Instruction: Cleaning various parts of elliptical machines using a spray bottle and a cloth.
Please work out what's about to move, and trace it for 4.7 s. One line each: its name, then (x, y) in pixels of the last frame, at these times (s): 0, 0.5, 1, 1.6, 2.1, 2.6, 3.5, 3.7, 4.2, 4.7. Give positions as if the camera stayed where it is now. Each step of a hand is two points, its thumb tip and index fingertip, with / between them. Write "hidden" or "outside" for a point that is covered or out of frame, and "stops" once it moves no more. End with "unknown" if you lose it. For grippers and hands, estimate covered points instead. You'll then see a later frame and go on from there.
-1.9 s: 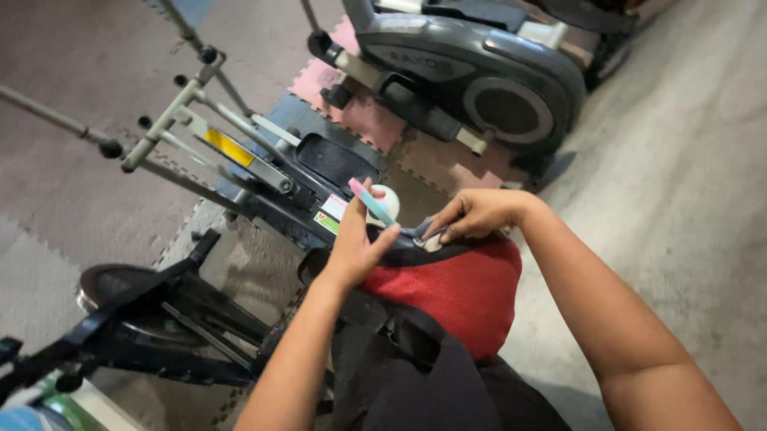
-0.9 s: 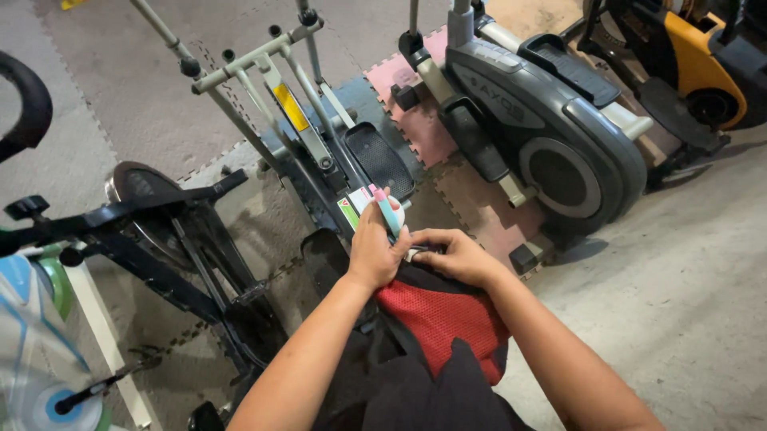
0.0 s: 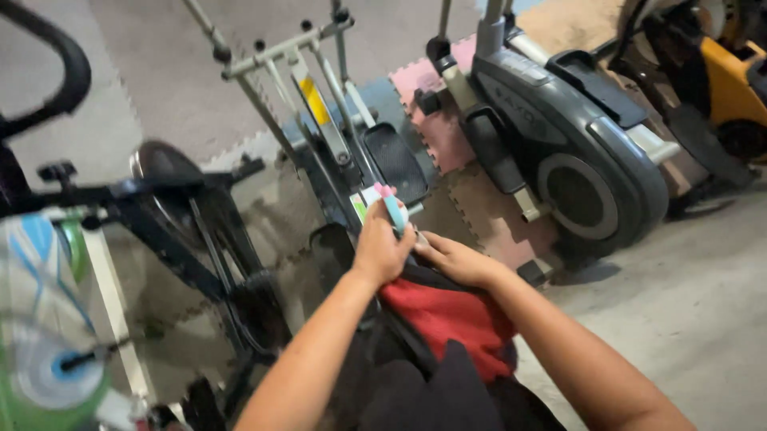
white spray bottle with blue and pink nozzle: (394, 212) (417, 221) (407, 214) (414, 231) (415, 249) (438, 247) (543, 160) (544, 169) (547, 234) (558, 259)
gray and cream cleaning cloth: (421, 241) (439, 246) (450, 253) (460, 280) (479, 284) (485, 280) (516, 144) (523, 150) (544, 203) (547, 227)
left hand: (411, 227)/(401, 207) (429, 236)/(418, 212) (421, 229)/(410, 208) (430, 247)/(415, 224) (424, 256)/(412, 244) (449, 252)/(437, 242) (553, 165)/(526, 148) (555, 176)/(543, 159) (555, 223)/(527, 229) (563, 255)/(539, 247)
right hand: (419, 249)/(411, 239) (435, 258)/(431, 251) (463, 268)/(447, 260) (479, 287)/(452, 282) (494, 335)/(470, 292) (488, 326)/(486, 280) (517, 136)/(505, 155) (523, 143)/(514, 160) (537, 183)/(533, 204) (547, 216)/(545, 230)

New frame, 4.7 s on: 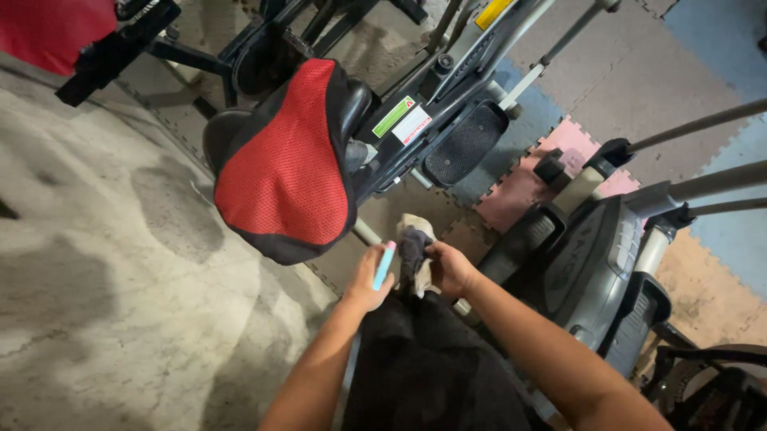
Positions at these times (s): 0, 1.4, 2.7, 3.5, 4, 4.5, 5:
white spray bottle with blue and pink nozzle: (382, 269) (375, 240) (430, 292) (476, 292) (505, 297) (564, 327) (586, 319)
gray and cream cleaning cloth: (415, 254) (373, 193) (461, 271) (514, 284) (562, 309) (601, 348) (619, 358)
left hand: (389, 274)/(388, 246) (379, 237)/(374, 224) (444, 296)/(446, 275) (481, 301)/(492, 282) (515, 314)/(525, 298) (562, 337)/(576, 326) (584, 330)/(613, 329)
right hand: (426, 249)/(411, 253) (390, 199)/(374, 193) (473, 272)/(463, 267) (512, 302)/(508, 289) (557, 315)/(550, 307) (619, 353)/(598, 338) (626, 367)/(617, 354)

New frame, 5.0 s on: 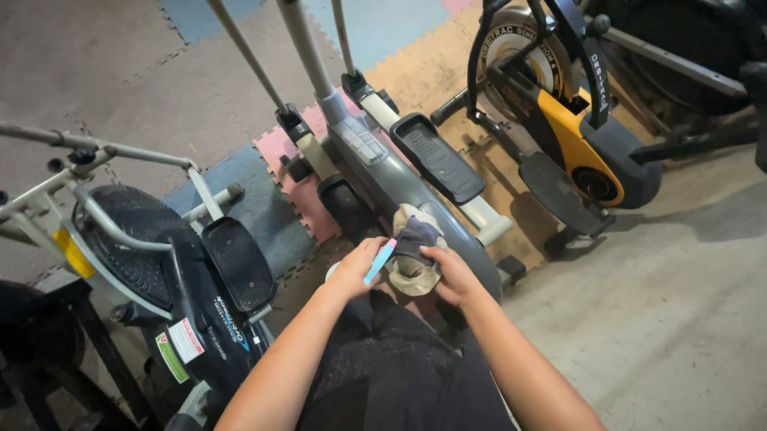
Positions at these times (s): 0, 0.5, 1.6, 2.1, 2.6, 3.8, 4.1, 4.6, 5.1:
white spray bottle with blue and pink nozzle: (367, 267) (315, 251) (336, 230) (334, 239) (332, 219) (318, 188) stops
gray and cream cleaning cloth: (415, 249) (425, 232) (384, 205) (387, 195) (374, 192) (361, 193) (332, 168) (339, 188) (358, 194)
left hand: (378, 272)/(386, 240) (323, 246)/(320, 223) (339, 224)/(334, 219) (345, 232)/(342, 226) (339, 215)/(339, 206) (322, 187)/(321, 175) stops
right hand: (423, 249)/(413, 245) (436, 222)/(425, 217) (389, 199)/(387, 199) (379, 208)/(384, 202) (371, 210)/(366, 192) (365, 197)/(366, 197) (330, 192)/(329, 179) (347, 202)/(342, 193) (362, 201)/(363, 194)

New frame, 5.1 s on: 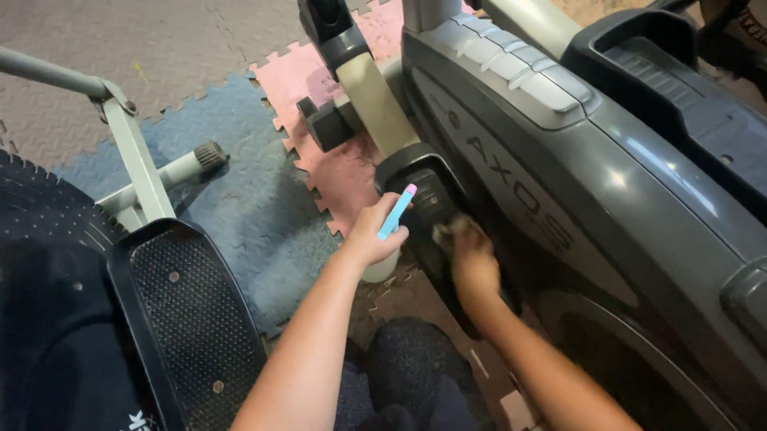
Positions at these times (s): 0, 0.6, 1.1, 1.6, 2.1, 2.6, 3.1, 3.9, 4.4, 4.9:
white spray bottle with blue and pink nozzle: (388, 235) (369, 229) (370, 220) (376, 207) (370, 219) (371, 222) (381, 242) (468, 385) (471, 422) outside
gray and cream cleaning cloth: (455, 235) (402, 148) (385, 171) (347, 98) (335, 82) (382, 150) (436, 244) (517, 406) outside outside
left hand: (402, 228)/(406, 203) (380, 216)/(376, 194) (381, 213)/(371, 187) (383, 210)/(379, 184) (382, 216)/(382, 191) (383, 215)/(377, 192) (398, 237)/(398, 211) (472, 396)/(497, 365) (483, 429)/(499, 398) outside
right hand: (463, 248)/(464, 234) (398, 168)/(406, 143) (397, 154)/(385, 156) (368, 133)/(348, 108) (364, 96)/(339, 77) (399, 172)/(381, 160) (453, 281)/(442, 260) (494, 418)/(513, 405) outside outside

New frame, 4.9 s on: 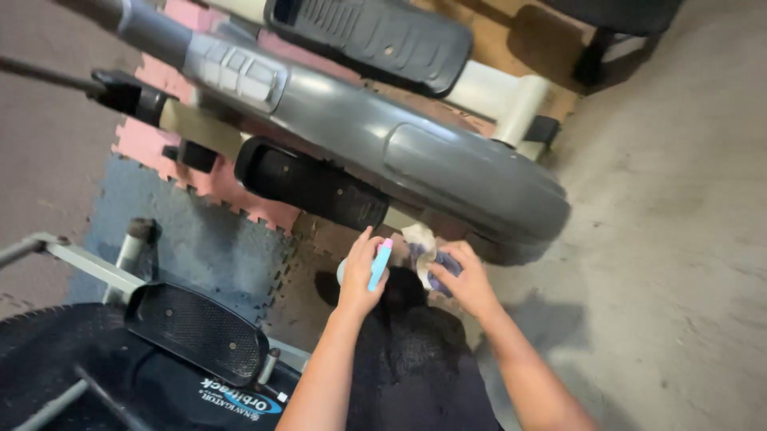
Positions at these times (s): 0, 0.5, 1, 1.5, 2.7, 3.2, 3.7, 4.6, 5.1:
white spray bottle with blue and pink nozzle: (372, 268) (390, 247) (348, 241) (358, 190) (460, 200) (459, 200) (458, 191) (439, 199) (412, 227)
gray and cream cleaning cloth: (429, 256) (503, 170) (387, 140) (377, 128) (498, 171) (497, 208) (497, 199) (508, 208) (440, 152)
left hand: (383, 268)/(381, 239) (401, 242)/(399, 209) (357, 238)/(352, 202) (371, 202)/(384, 162) (462, 203)/(466, 167) (461, 203)/(467, 169) (468, 200)/(470, 155) (444, 205)/(453, 164) (424, 227)/(415, 186)
right hand: (436, 263)/(439, 254) (496, 195)/(503, 162) (381, 168)/(359, 134) (388, 162)/(381, 122) (505, 192)/(502, 178) (493, 209)/(487, 214) (473, 212)/(475, 208) (517, 204)/(506, 207) (458, 192)/(424, 174)

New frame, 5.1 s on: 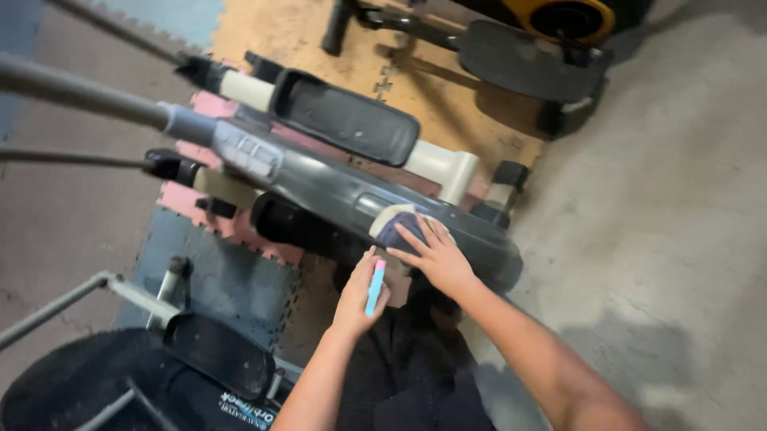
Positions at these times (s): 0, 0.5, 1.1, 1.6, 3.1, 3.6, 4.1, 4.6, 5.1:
white spray bottle with blue and pink nozzle: (375, 290) (331, 298) (333, 301) (359, 329) (283, 416) (290, 417) (322, 389) (339, 371) (334, 339)
gray and cream cleaning cloth: (404, 229) (330, 186) (419, 184) (401, 262) (312, 375) (293, 366) (338, 333) (348, 314) (404, 253)
left hand: (385, 290)/(379, 257) (342, 294)/(330, 268) (341, 301)/(327, 271) (373, 335)/(359, 302) (299, 421)/(290, 377) (299, 424)/(295, 404) (333, 394)/(327, 368) (350, 375)/(347, 356) (351, 341)/(339, 308)
right hand: (419, 260)/(390, 246) (343, 219)/(316, 205) (417, 199)/(423, 179) (409, 257)/(414, 256) (324, 367)/(309, 351) (298, 368)/(299, 355) (353, 324)/(340, 324) (370, 318)/(359, 322) (415, 248)/(412, 252)

